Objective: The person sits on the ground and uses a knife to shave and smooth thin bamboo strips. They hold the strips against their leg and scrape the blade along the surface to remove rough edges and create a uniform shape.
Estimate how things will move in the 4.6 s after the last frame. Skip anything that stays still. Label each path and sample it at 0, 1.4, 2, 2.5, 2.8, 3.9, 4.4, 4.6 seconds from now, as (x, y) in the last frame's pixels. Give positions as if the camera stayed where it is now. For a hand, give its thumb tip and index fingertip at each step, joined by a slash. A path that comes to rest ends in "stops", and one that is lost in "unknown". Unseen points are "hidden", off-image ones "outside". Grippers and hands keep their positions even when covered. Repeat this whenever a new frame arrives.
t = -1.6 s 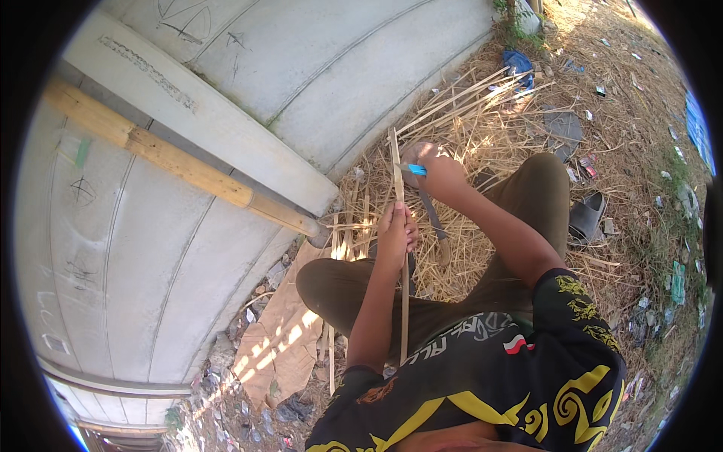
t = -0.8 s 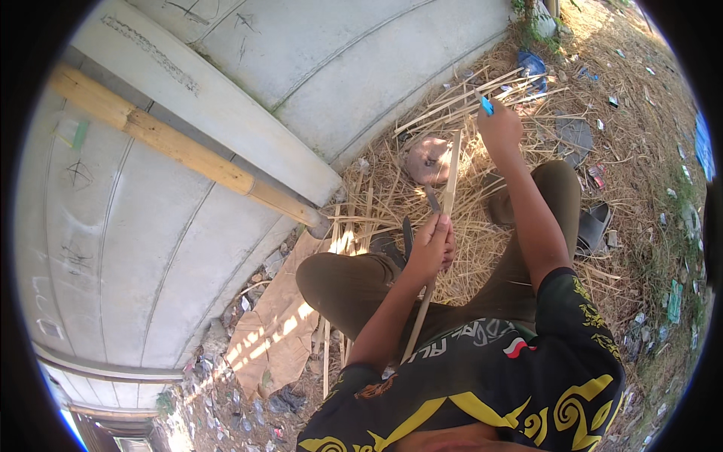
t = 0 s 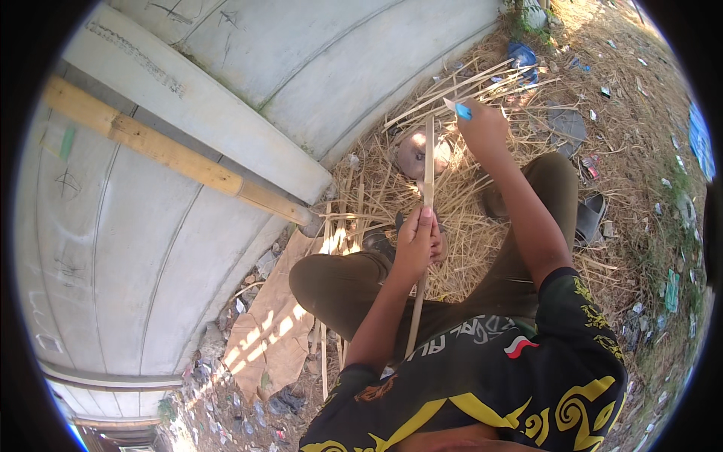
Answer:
blue utility knife: (463, 112) (485, 97) (417, 162) (431, 157) (411, 187) (428, 142) (420, 166) (417, 167)
thin bamboo strip: (426, 232) (426, 240) (406, 241) (416, 238) (404, 235) (417, 242) (408, 233) (410, 234)
left hand: (425, 207)/(431, 226) (428, 216)/(438, 227) (402, 203)/(409, 218) (417, 208)/(420, 218) (402, 205)/(407, 216) (420, 214)/(422, 227) (402, 207)/(410, 213) (408, 210)/(414, 219)
right hand: (457, 117)/(461, 112) (480, 106)/(483, 111) (430, 161)/(432, 162) (437, 160)/(439, 157) (417, 185)/(421, 182) (439, 148)/(442, 148) (428, 168)/(429, 165) (430, 165)/(431, 166)

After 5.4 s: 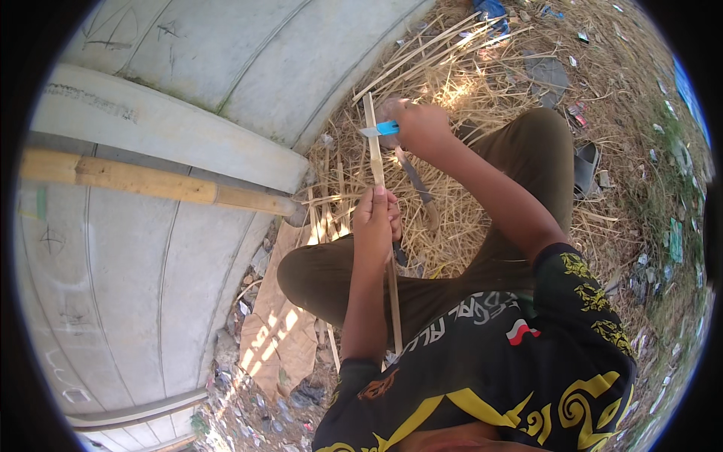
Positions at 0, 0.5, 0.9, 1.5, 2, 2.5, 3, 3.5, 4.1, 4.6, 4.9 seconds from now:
blue utility knife: (387, 128) (464, 49) (424, 139) (411, 120) (503, 49) (406, 150) (455, 71) (394, 168) (451, 79) (500, 65) (448, 98)
thin bamboo strip: (384, 217) (391, 227) (389, 224) (398, 217) (432, 236) (397, 220) (421, 230) (390, 228) (406, 241) (252, 243) (113, 192)
left hand: (379, 188)/(393, 203) (388, 202)/(399, 219) (389, 188)/(399, 200) (399, 183)/(408, 197) (435, 207)/(440, 224) (396, 187)/(405, 197) (421, 210)/(424, 221) (390, 199)/(395, 210) (409, 248)/(409, 256) (252, 238)/(266, 245) (44, 138)/(80, 121)
right hand: (399, 122)/(405, 116) (467, 65)/(471, 73) (424, 137)/(426, 133) (429, 109)/(431, 108) (491, 61)/(496, 65) (416, 145)/(421, 145) (457, 82)/(459, 88) (410, 161)/(413, 162) (461, 93)/(465, 96) (475, 68)/(484, 86) (424, 109)/(435, 115)

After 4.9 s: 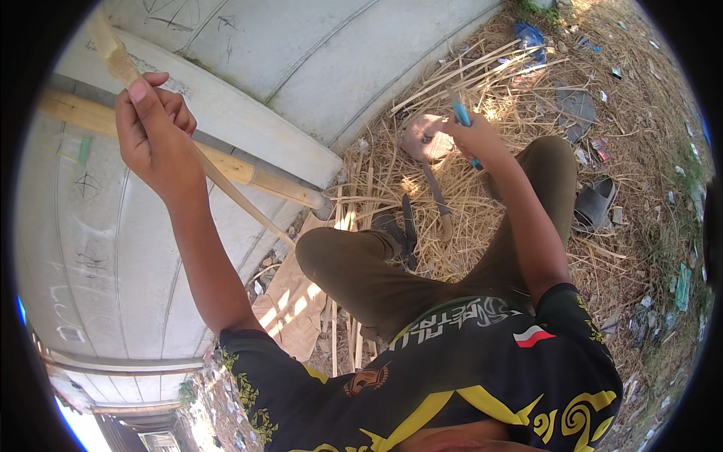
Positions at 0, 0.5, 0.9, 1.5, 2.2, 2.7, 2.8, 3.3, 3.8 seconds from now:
blue utility knife: (464, 119) (481, 122) (471, 123) (469, 125) (414, 170) (423, 94) (455, 58) (436, 137) (486, 30)
thin bamboo strip: (186, 145) (320, 191) (387, 196) (416, 195) (397, 199) (416, 205) (437, 198) (413, 201) (404, 211)
left hand: (138, 92)/(167, 89) (216, 293)/(216, 278) (303, 325)/(315, 320) (400, 230)/(386, 219) (403, 225)/(411, 240) (415, 250)/(418, 264) (421, 269)/(424, 283) (416, 258)/(414, 270) (409, 285)/(411, 297)
right hand: (442, 126)/(452, 132) (462, 103)/(451, 110) (457, 112)/(444, 112) (460, 109)/(454, 118) (427, 167)/(427, 162) (446, 93)/(447, 95) (463, 69)/(464, 72) (447, 139)/(446, 134) (486, 47)/(490, 49)

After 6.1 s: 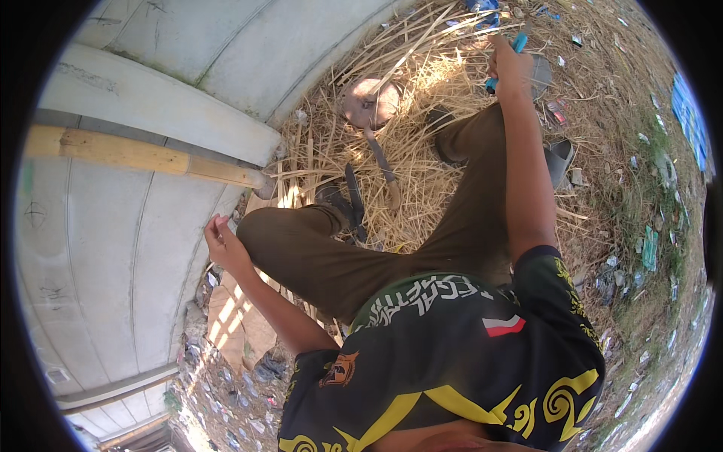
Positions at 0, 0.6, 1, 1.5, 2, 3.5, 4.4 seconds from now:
blue utility knife: (516, 49) (541, 78) (545, 76) (541, 71) (538, 69) (552, 64) (533, 61)
thin bamboo strip: hidden (325, 283) (329, 281) (334, 290) (334, 306) stops
left hand: (220, 220)/(218, 216) (346, 302)/(328, 297) (339, 299)/(325, 299) (337, 302)/(330, 301) (335, 300)/(330, 306) (304, 287)/(292, 285) (328, 305)/(323, 310)
right hand: (489, 36)/(499, 49) (543, 47)/(558, 61) (549, 47)/(561, 61) (546, 44)/(559, 58) (543, 42)/(558, 56) (553, 40)/(566, 52) (538, 39)/(550, 51)

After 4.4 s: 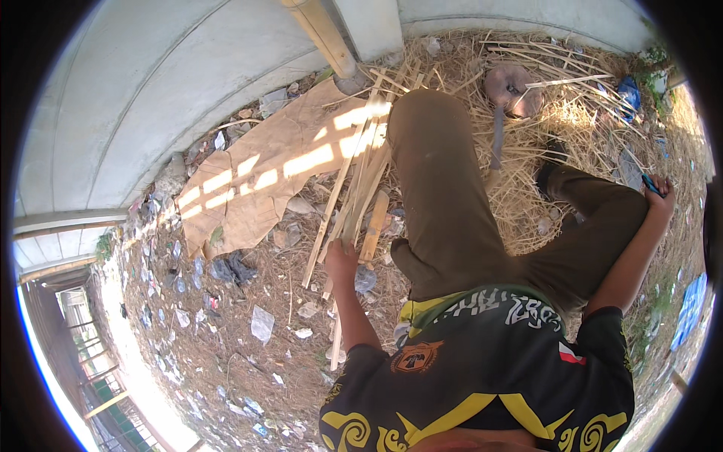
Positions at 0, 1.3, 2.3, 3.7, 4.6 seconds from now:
blue utility knife: (651, 184) (650, 181) (648, 179) (636, 171) (630, 170)
thin bamboo strip: hidden (348, 209) (301, 147) (371, 169) (385, 130)
left hand: (351, 241)/(341, 242) (323, 273)/(322, 276) (241, 322)/(242, 317) (368, 241)/(361, 243) (372, 227)/(368, 227)
right hand: (665, 177)/(666, 192) (663, 173)/(664, 187) (660, 170)/(660, 183) (635, 136)/(634, 146) (628, 136)/(626, 144)

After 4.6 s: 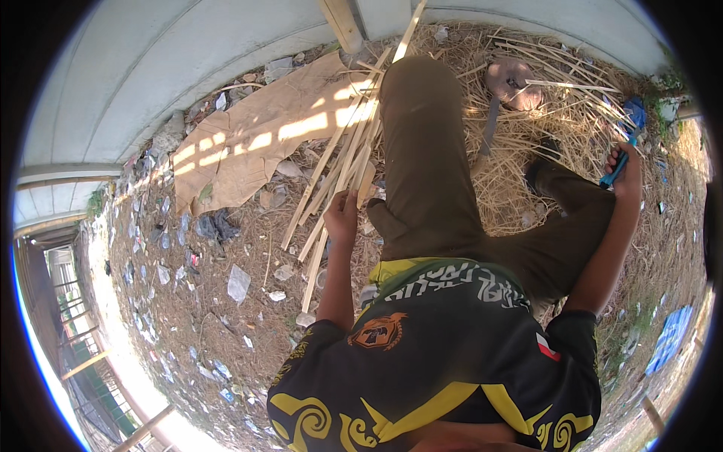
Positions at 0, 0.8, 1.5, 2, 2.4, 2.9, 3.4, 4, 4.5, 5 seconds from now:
blue utility knife: (618, 166) (538, 188) (478, 205) stops
thin bamboo strip: (378, 102) (437, 52) (350, 12) (299, 41) (416, 23) (484, 30) (532, 119) (492, 133) (448, 197) (506, 205)
large black knife: hidden (477, 135) (460, 127) (457, 132) (460, 136) (517, 158) (617, 116) (626, 135) (601, 123) (589, 122)
left hand: (354, 191)/(351, 193) (370, 137)/(367, 138) (358, 168)/(366, 170) (329, 198)/(335, 197) (361, 172)/(364, 172) (391, 151)/(390, 150) (440, 170)/(432, 173) (366, 182)/(333, 169) (375, 450)/(519, 353) outside/(462, 393)
right hand: (621, 139)/(618, 147) (480, 192)/(482, 195) (429, 173)/(427, 161) (424, 183)/(423, 170) (435, 184)/(435, 181) (507, 156)/(508, 136) (564, 101)/(565, 119) (580, 105)/(579, 116) (549, 104)/(548, 115) (537, 104)/(534, 113)

